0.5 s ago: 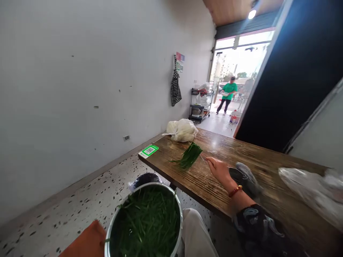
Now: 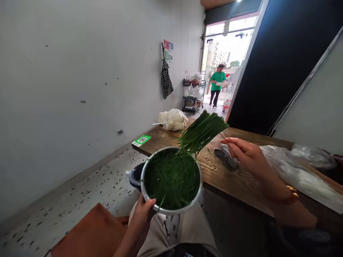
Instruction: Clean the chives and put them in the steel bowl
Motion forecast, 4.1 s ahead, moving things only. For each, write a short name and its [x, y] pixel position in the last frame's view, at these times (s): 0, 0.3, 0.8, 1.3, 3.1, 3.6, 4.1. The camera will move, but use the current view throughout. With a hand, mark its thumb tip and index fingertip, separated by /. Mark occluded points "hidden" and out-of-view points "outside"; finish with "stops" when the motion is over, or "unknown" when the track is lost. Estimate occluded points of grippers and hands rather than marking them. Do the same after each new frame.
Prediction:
steel bowl of chives: [171, 180] [176, 179] [183, 177] [185, 170] [162, 175] [120, 192] hidden
skewer of green chives: [203, 132] [176, 174] [181, 174] [180, 167] [160, 172] [117, 191] hidden
grey wiping cloth: [228, 157] [228, 157] [228, 157] [224, 155] [215, 157] [171, 149] [210, 147]
right hand: [229, 145]/[221, 143] [200, 168]/[196, 170] [205, 166]/[201, 161] [225, 160]/[228, 150] [213, 164]/[216, 151] [174, 157]/[171, 147] [208, 150]/[212, 142]

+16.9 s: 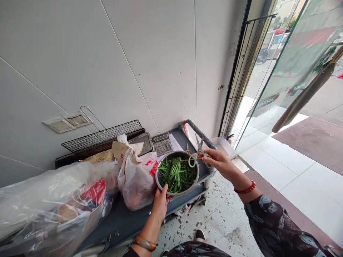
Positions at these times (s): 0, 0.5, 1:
scissors with pale handles: [199, 155] [180, 194] [181, 192]
left hand: [170, 185]/[167, 183] [176, 198]/[176, 203] [176, 198]/[178, 201]
right hand: [203, 158]/[199, 157] [180, 197]/[178, 195] [189, 189]/[180, 189]

